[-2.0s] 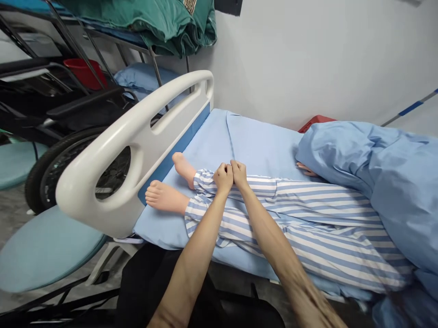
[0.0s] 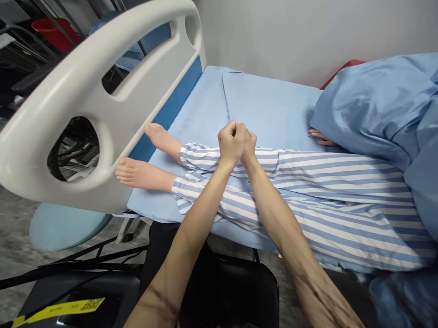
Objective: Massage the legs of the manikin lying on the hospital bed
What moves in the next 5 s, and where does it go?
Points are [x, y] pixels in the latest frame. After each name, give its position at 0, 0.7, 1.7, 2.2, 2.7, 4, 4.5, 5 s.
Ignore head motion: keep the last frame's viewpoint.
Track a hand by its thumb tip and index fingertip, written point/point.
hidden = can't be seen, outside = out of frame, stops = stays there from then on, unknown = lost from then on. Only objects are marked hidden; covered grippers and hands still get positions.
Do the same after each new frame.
left hand: [238, 126]/[236, 138] [230, 134]/[226, 145] [235, 131]/[235, 144] [234, 133]/[234, 146] [236, 134]/[235, 146] [244, 134]/[242, 148] [247, 129]/[247, 142] [249, 136]/[249, 146]

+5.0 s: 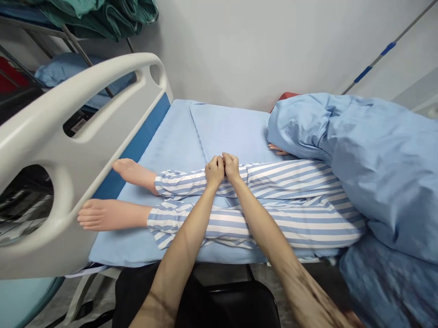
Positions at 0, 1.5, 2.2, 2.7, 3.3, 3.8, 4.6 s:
left hand: [220, 157]/[222, 166] [228, 156]/[229, 165] [223, 161]/[222, 170] [234, 147]/[232, 157] [232, 155]/[233, 164] [234, 157]/[236, 165] [246, 151]/[247, 159]
right hand: [223, 153]/[228, 162] [233, 151]/[235, 160] [228, 156]/[230, 165] [235, 152]/[235, 163] [237, 151]/[239, 161] [245, 149]/[248, 160] [251, 148]/[251, 158]

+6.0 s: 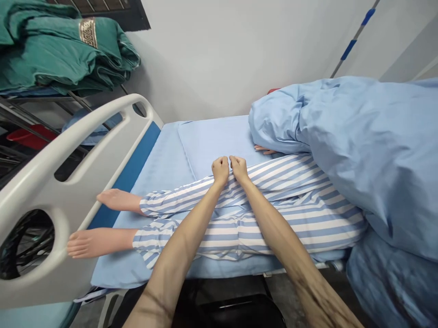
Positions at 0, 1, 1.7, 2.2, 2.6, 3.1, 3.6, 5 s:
left hand: [225, 158]/[227, 166] [230, 164]/[234, 172] [236, 161]/[238, 171] [237, 163]/[241, 169] [237, 164]/[241, 171] [241, 156]/[241, 166] [245, 159]/[248, 166] [252, 155]/[255, 163]
right hand: [231, 156]/[233, 166] [235, 160]/[242, 169] [240, 155]/[244, 165] [239, 156]/[243, 165] [241, 157]/[244, 167] [245, 154]/[249, 164] [248, 153]/[251, 162] [256, 149]/[259, 160]

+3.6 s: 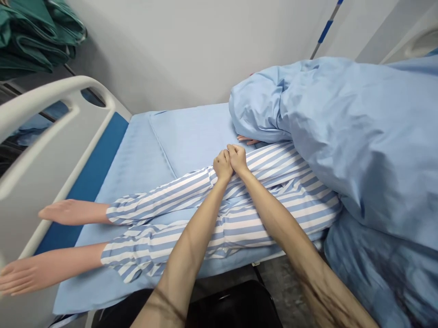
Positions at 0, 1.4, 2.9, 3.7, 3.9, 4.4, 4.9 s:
left hand: [226, 152]/[230, 159] [232, 147]/[236, 155] [233, 135]/[238, 144] [241, 147]/[245, 154] [241, 147]/[244, 154] [245, 147]/[246, 155] [244, 145]/[248, 150]
right hand: [228, 145]/[232, 155] [236, 141]/[240, 152] [242, 141]/[245, 152] [245, 137]/[250, 148] [246, 142]/[251, 152] stops

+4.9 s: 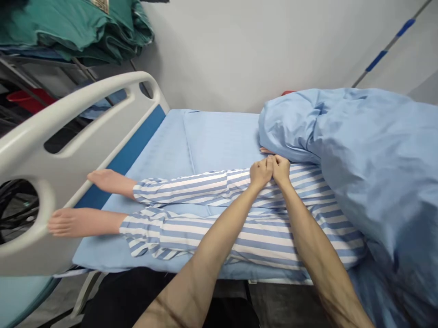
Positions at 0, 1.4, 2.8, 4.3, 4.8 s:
left hand: [269, 158]/[272, 164] [168, 175]/[167, 176] [145, 168]/[147, 173] [152, 170]/[160, 175] [151, 165]/[147, 174]
right hand: [272, 156]/[274, 166] [284, 164]/[283, 169] [152, 170]/[156, 181] unknown

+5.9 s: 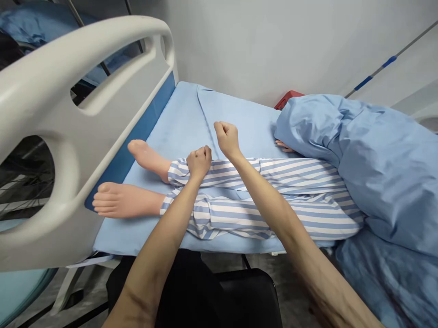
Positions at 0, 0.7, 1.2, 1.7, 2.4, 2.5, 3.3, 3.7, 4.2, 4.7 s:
left hand: [206, 147]/[208, 157] [211, 141]/[211, 154] [216, 144]/[217, 152] [217, 147]/[216, 150] [220, 147]/[219, 155] [224, 141]/[222, 149] [230, 147]/[231, 156] [230, 149]/[231, 158] [239, 140]/[240, 152] [238, 146]/[240, 155]
right hand: [216, 125]/[219, 139] [216, 143]/[217, 155] [221, 141]/[219, 151] [230, 130]/[232, 144] [228, 145]/[229, 155] [230, 144]/[231, 155] [239, 138]/[243, 150] [237, 144]/[239, 156] [245, 142]/[245, 152] [244, 141]/[248, 151]

